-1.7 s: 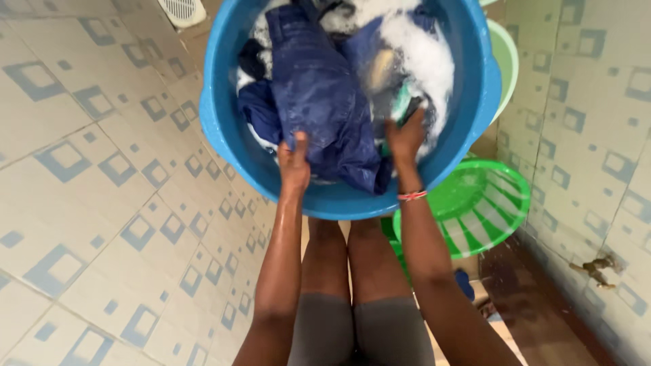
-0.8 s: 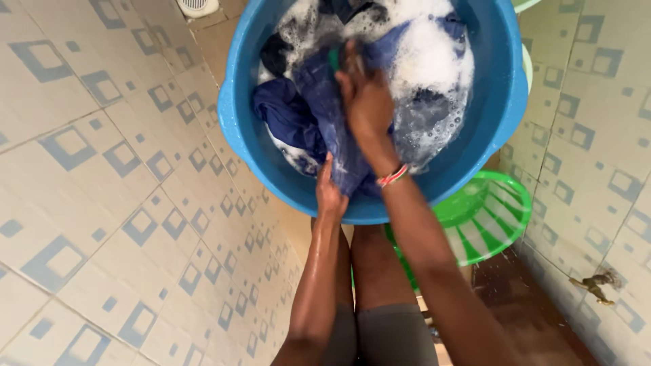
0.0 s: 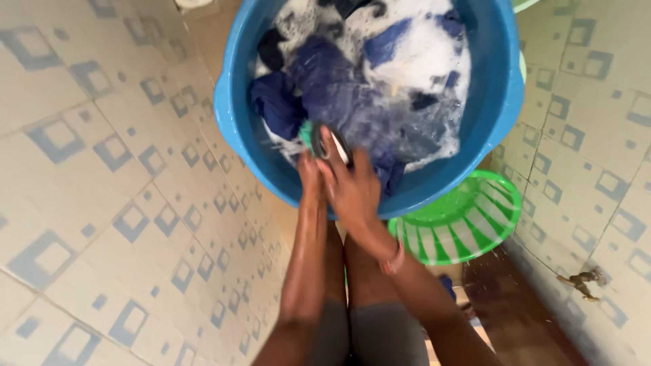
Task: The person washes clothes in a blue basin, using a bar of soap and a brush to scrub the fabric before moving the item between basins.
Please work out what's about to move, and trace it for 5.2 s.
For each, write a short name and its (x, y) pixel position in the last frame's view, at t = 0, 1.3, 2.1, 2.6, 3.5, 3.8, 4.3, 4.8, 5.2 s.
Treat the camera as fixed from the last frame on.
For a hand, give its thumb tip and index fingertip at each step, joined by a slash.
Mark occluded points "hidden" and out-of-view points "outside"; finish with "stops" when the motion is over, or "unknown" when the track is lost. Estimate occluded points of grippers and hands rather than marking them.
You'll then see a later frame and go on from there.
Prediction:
blue denim shorts with brown patch: (328, 105) (309, 121) (308, 166) (320, 152) (309, 162) (341, 140) (323, 170) (314, 177) (354, 177)
black scrub brush with green bristles: (328, 147) (337, 175) (386, 122) (401, 138) (326, 115) (304, 148) (423, 109) (312, 147) (444, 169)
left hand: (303, 130)/(322, 143) (295, 184)/(301, 175) (289, 234)/(299, 219) (275, 133)/(290, 130) (276, 185)/(296, 171) (289, 184)/(307, 171) (282, 217)/(299, 204) (293, 215)/(307, 199) (312, 227)/(333, 205)
right hand: (323, 163)/(328, 133) (350, 183)/(359, 162) (388, 119)/(410, 98) (399, 127)/(419, 118) (308, 150)/(313, 119) (305, 165)/(310, 135) (402, 120)/(437, 102) (316, 161)/(318, 136) (457, 166)/(438, 149)

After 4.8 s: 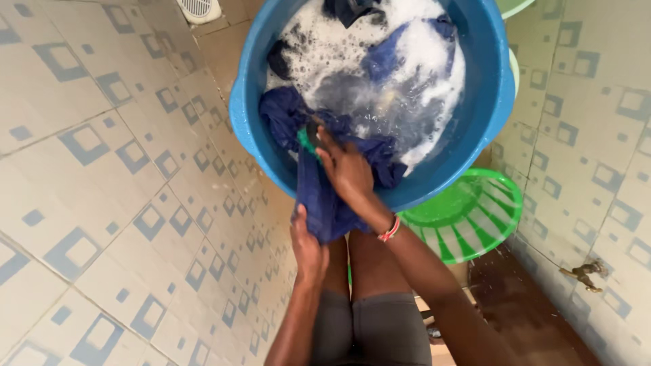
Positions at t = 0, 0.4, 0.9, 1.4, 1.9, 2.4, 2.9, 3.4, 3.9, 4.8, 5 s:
blue denim shorts with brown patch: (318, 171) (357, 170) (337, 146) (334, 140) (358, 123) (350, 140) (366, 150) (364, 149) (343, 137) (343, 123) (327, 146)
black scrub brush with green bristles: (316, 142) (443, 159) (435, 112) (373, 170) (342, 161) (429, 125) (333, 105) (332, 106) (333, 125) (333, 156) (334, 118)
left hand: (299, 207)/(312, 192) (317, 217)/(337, 197) (300, 131)/(281, 121) (318, 130)/(327, 140) (323, 132)/(336, 139) (320, 125)/(319, 124) (327, 126)/(331, 117) (311, 124)/(324, 138) (306, 142)/(317, 137) (301, 145)/(320, 143) (302, 150)/(313, 146)
right hand: (321, 155)/(322, 132) (455, 155)/(437, 141) (416, 117)/(451, 112) (375, 169)/(393, 147) (340, 160)/(357, 135) (416, 114)/(432, 106) (325, 122)/(339, 93) (329, 105)/(343, 75) (416, 107)/(448, 97) (331, 150)/(339, 122) (332, 124)/(339, 98)

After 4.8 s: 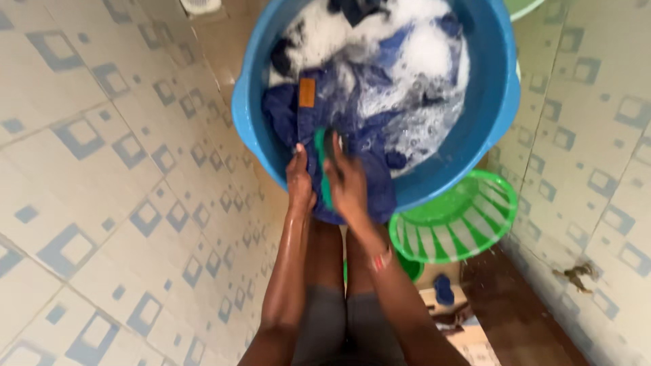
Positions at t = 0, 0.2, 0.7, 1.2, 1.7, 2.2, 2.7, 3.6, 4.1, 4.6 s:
blue denim shorts with brown patch: (341, 127) (323, 150) (333, 160) (334, 156) (341, 166) (345, 159) (333, 153) (316, 150) (346, 101) (340, 108)
black scrub brush with green bristles: (330, 161) (331, 122) (421, 117) (383, 75) (384, 82) (406, 131) (358, 81) (397, 114) (438, 149) (429, 148)
left hand: (298, 149)/(317, 147) (298, 154)/(310, 150) (348, 69)/(330, 62) (329, 106)/(337, 109) (330, 118)/(327, 119) (336, 119)/(306, 118) (319, 120)/(327, 109) (346, 198)/(315, 204) (324, 121)/(285, 97) (367, 159)/(365, 158)
right hand: (328, 155)/(337, 127) (329, 128)/(337, 102) (410, 109)/(445, 102) (363, 86)/(387, 62) (377, 81)/(399, 56) (405, 124)/(415, 124) (346, 103)/(364, 74) (391, 143)/(392, 103) (422, 143)/(439, 133) (412, 149)/(433, 134)

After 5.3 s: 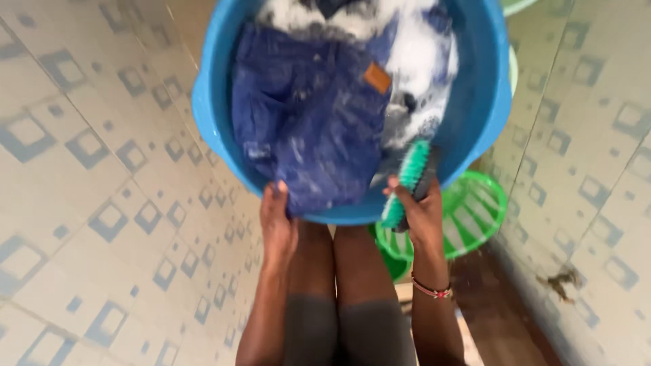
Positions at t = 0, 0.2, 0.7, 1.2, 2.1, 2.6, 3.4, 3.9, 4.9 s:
blue denim shorts with brown patch: (313, 117) (307, 113) (299, 109) (298, 123) (297, 127) (301, 124) (302, 116) (311, 130) (308, 123)
black scrub brush with green bristles: (411, 185) (416, 124) (321, 134) (325, 118) (325, 119) (314, 143) (295, 183) (428, 109) (434, 119)
left hand: (281, 185)/(288, 189) (293, 187)/(300, 196) (285, 191)/(299, 184) (286, 199)/(299, 195) (288, 207)/(306, 204) (267, 202)/(283, 192) (281, 209)/(298, 208) (263, 211)/(278, 201) (344, 221)/(331, 196)
right hand: (397, 182)/(406, 171) (404, 127)/(437, 121) (316, 146)/(343, 128) (318, 129)/(342, 118) (317, 126)/(341, 119) (388, 103)/(402, 113) (297, 191)/(317, 165) (402, 112)/(435, 109) (439, 116)/(439, 112)

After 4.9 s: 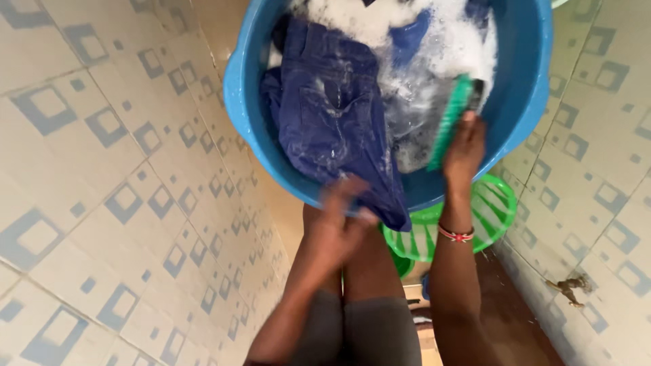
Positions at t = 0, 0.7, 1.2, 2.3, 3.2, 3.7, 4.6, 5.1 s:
blue denim shorts with brown patch: (334, 117) (315, 137) (324, 148) (358, 146) outside (375, 209) (348, 156) (357, 155)
black scrub brush with green bristles: (457, 120) (370, 181) (358, 162) (459, 125) stops
left hand: (365, 217)/(352, 191) (285, 175)/(302, 169) (296, 196)/(314, 189) (375, 227)/(352, 189) outside (262, 247)/(277, 198) (345, 163)/(348, 138) (344, 165)/(327, 152)
right hand: (461, 117)/(460, 113) (378, 196)/(399, 158) (359, 161)/(373, 131) (385, 169)/(385, 164) (552, 147)/(515, 53) (469, 125)/(463, 116) (406, 155)/(404, 145) (373, 188)/(371, 184)

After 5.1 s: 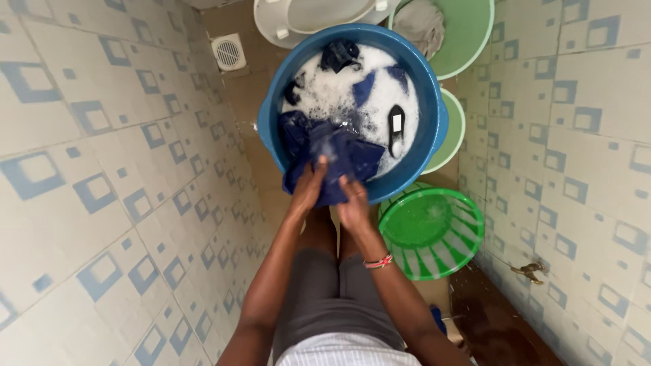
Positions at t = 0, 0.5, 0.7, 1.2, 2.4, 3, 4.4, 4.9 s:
blue denim shorts with brown patch: (331, 158) (330, 143) (330, 141) (320, 145) (325, 150) (316, 149) (315, 160) (315, 152)
black scrub brush with green bristles: (397, 130) (395, 118) (390, 114) (333, 93) (360, 98) (324, 126) (341, 100) (350, 82)
left hand: (321, 163)/(311, 159) (320, 147)/(303, 138) (327, 142)/(305, 130) (306, 129)/(300, 128) (302, 143)/(301, 137) (304, 135)/(307, 137) (280, 181)/(296, 173) (276, 201)/(288, 189)
right hand: (344, 180)/(343, 178) (387, 130)/(410, 124) (381, 133)/(402, 121) (327, 106)/(339, 86) (352, 104)/(376, 92) (322, 139)/(344, 131) (335, 119)/(343, 101) (348, 94)/(356, 78)

